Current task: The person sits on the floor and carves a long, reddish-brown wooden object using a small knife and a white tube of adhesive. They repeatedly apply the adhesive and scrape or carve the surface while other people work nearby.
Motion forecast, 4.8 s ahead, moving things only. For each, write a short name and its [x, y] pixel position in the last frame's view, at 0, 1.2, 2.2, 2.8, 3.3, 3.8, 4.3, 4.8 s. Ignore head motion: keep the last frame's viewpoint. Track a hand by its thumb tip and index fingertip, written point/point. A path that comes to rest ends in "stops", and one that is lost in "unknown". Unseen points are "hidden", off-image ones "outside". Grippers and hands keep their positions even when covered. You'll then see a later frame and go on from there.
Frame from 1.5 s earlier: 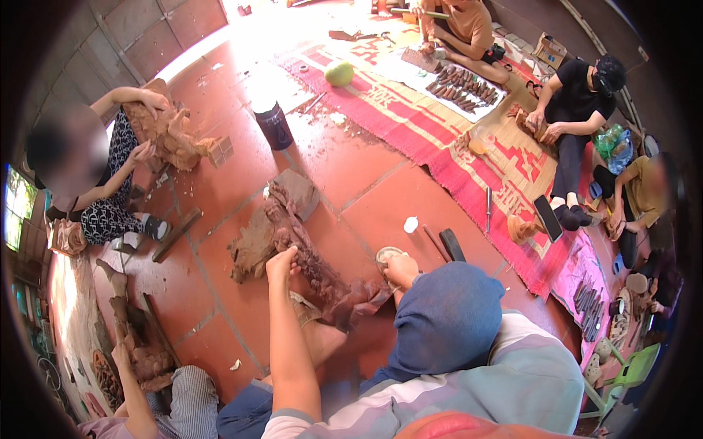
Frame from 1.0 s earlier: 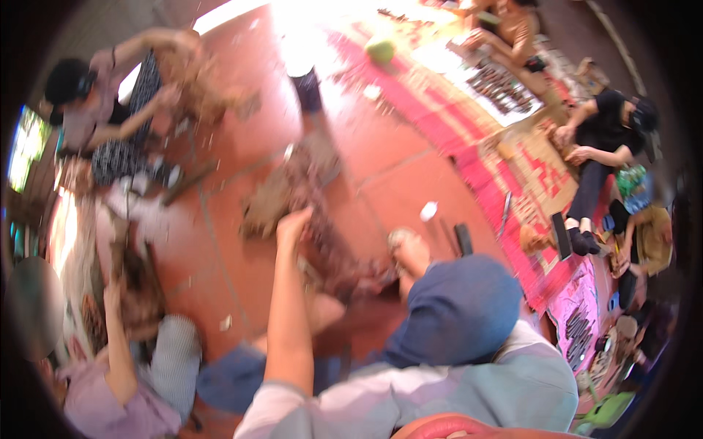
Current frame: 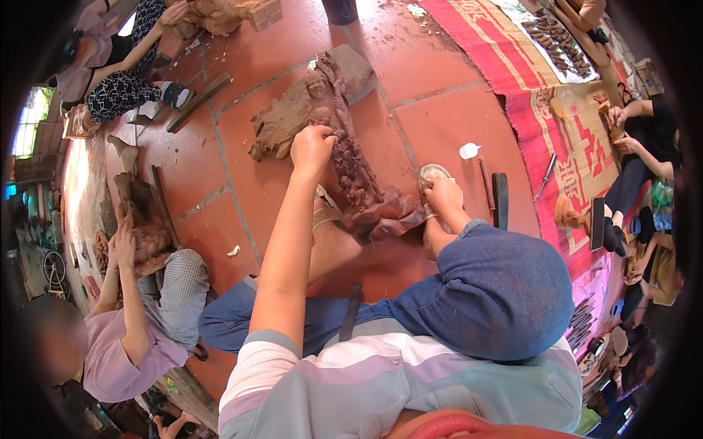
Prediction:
flat metal carving knife: hidden hidden hidden hidden [421, 129] [401, 119] [382, 114] [375, 120]
right hand: [428, 189]/[430, 186] [426, 189]/[428, 185] [427, 189]/[428, 185] [426, 186]/[428, 184] [415, 116]/[393, 132] [380, 121]/[373, 120] [362, 116]/[352, 115] [356, 124]/[347, 124]

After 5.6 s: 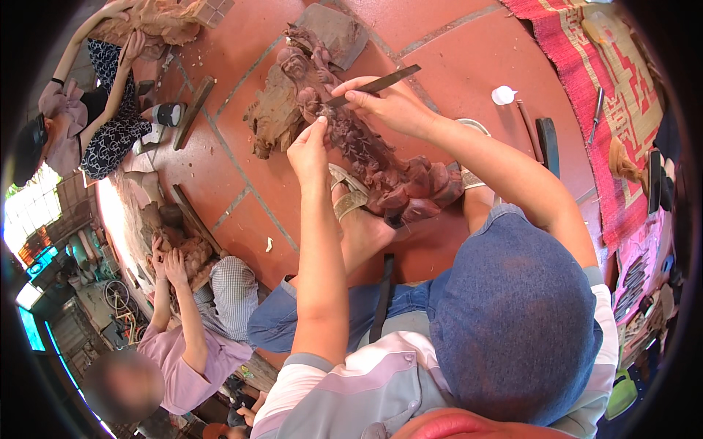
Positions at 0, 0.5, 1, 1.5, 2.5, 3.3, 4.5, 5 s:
flat metal carving knife: [373, 86] [375, 86] [375, 87] [376, 88] [375, 90] [367, 83] [369, 69] [360, 72]

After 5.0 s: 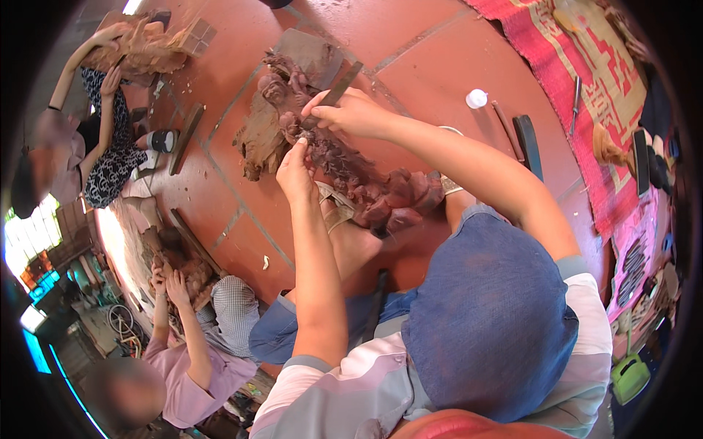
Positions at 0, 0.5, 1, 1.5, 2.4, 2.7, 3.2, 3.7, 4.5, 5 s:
flat metal carving knife: [334, 93] [354, 88] [353, 103] [350, 104] [348, 104] [347, 103] [424, 108] [452, 136] [452, 130] [451, 128]
left hand: [301, 139]/[305, 143] [297, 140]/[302, 142] [302, 139]/[306, 141] [301, 138]/[305, 143] [302, 138]/[304, 142] [303, 137]/[306, 142] [308, 136]/[312, 140] [290, 140]/[305, 142] [327, 217]/[328, 214] [292, 141]/[299, 143]
right hand: [316, 110]/[310, 114] [331, 96]/[322, 98] [331, 113]/[322, 113] [328, 115]/[320, 115] [325, 115]/[317, 117] [322, 116]/[314, 117] [413, 104]/[402, 102] [440, 130]/[430, 127] stops

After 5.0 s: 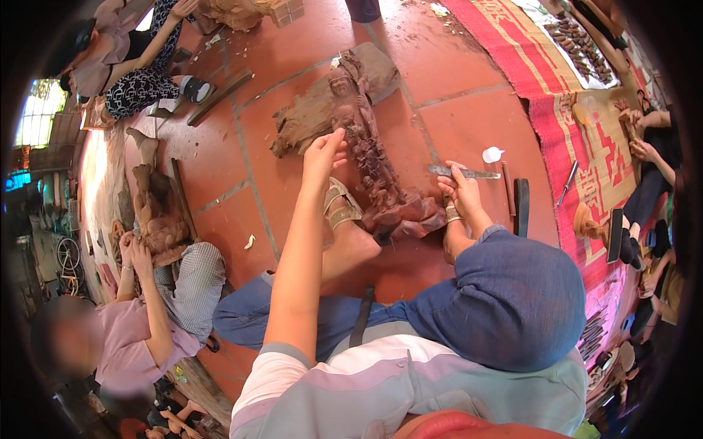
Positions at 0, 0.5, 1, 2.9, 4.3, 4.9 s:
flat metal carving knife: [465, 172] [465, 173] [465, 173] [466, 172] [549, 179] [574, 178]
left hand: [339, 132]/[340, 138] [356, 129]/[353, 138] [355, 132]/[353, 139] [351, 134]/[350, 141] [346, 134]/[345, 141] [338, 132]/[338, 137]

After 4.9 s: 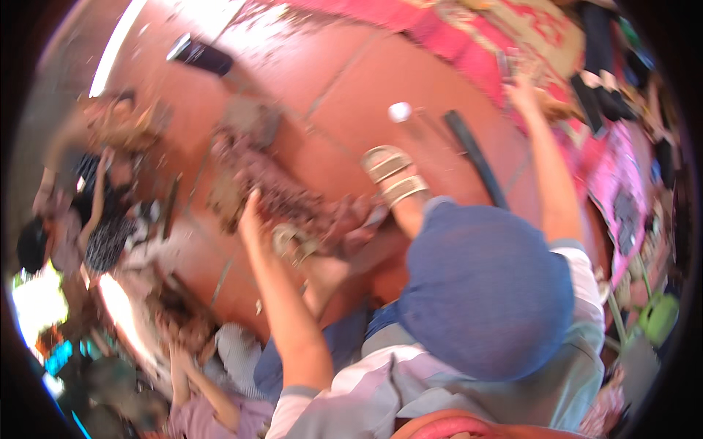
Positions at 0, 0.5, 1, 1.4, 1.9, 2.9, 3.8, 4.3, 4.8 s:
flat metal carving knife: [507, 70] [505, 72] [503, 81] [508, 96] stops
small white glue bottle: [400, 112] [400, 112] [400, 112] [403, 111] [368, 110] [276, 167] [271, 169] [271, 167] [288, 177]
right hand: [509, 85]/[511, 78] [510, 85]/[510, 81] [474, 78]/[472, 62] [405, 122]/[398, 98] [367, 119]/[365, 102] [286, 173]/[278, 156] [281, 174]/[273, 159] [282, 172]/[273, 156] [301, 179]/[292, 165]

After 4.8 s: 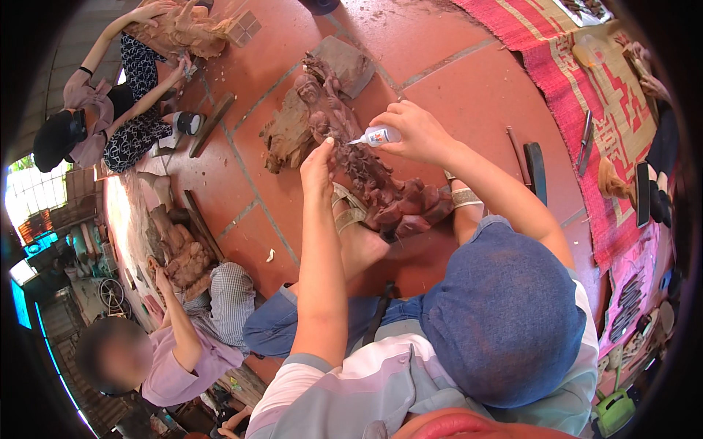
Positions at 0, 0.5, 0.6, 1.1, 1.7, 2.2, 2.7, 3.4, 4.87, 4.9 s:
small white glue bottle: [377, 136] [376, 134] [385, 129] [474, 120] stops
right hand: [384, 144]/[380, 127] [383, 142]/[378, 124] [388, 140]/[386, 121] [468, 129]/[473, 107] [448, 167]/[451, 171] [470, 151]/[463, 143] [433, 96]/[429, 95] [416, 104]/[410, 100] [332, 128]/[335, 123] [331, 130]/[335, 123]

